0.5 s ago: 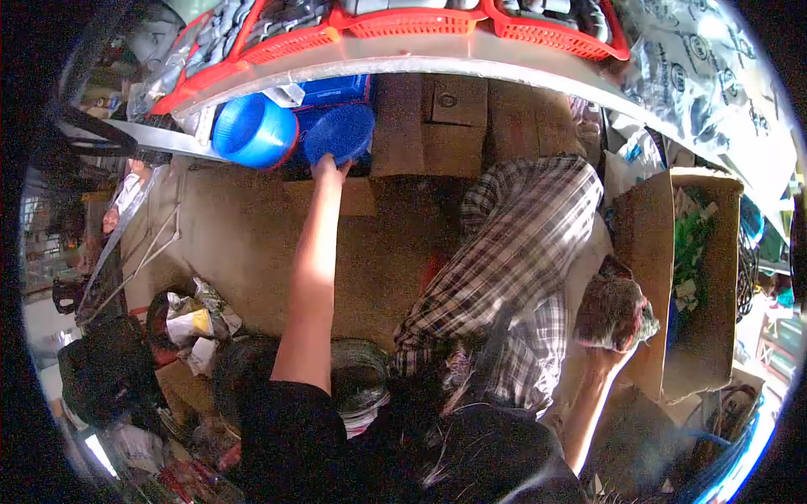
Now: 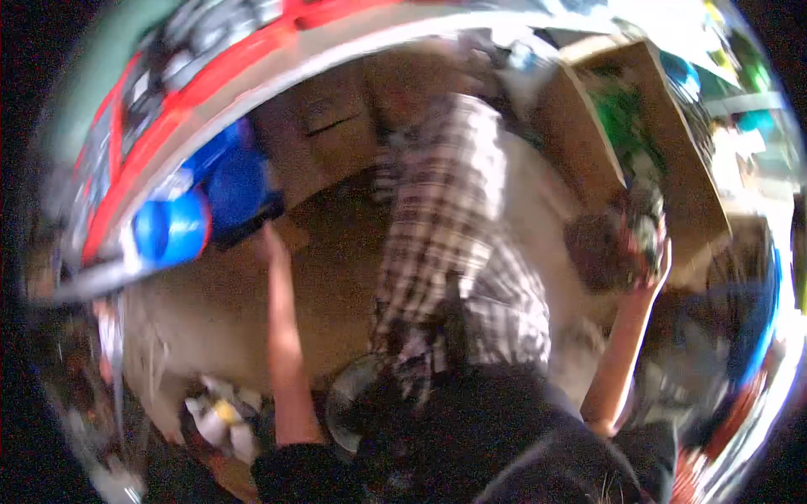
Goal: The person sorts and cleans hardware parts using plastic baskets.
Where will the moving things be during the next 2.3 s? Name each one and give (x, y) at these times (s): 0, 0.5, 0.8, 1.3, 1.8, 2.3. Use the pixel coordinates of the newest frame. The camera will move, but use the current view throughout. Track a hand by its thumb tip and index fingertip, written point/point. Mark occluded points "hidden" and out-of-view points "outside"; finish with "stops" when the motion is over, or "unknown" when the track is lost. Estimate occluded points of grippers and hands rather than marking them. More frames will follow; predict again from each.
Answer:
blue plastic basket: hidden (627, 190) (631, 199) (634, 200) (494, 137) (322, 130)
dark dirty rag: (615, 242) hidden hidden hidden (560, 233) (412, 174)
left hand: (267, 218)/(273, 215) (382, 234)/(371, 216) (359, 229)/(354, 219) (325, 238)/(326, 230) (399, 195)/(414, 145) (294, 227)/(266, 164)
right hand: (670, 239)/(656, 216) (620, 213)/(624, 199) (609, 208)/(610, 206) (617, 202)/(619, 204) (588, 183)/(590, 171) (421, 211)/(432, 142)

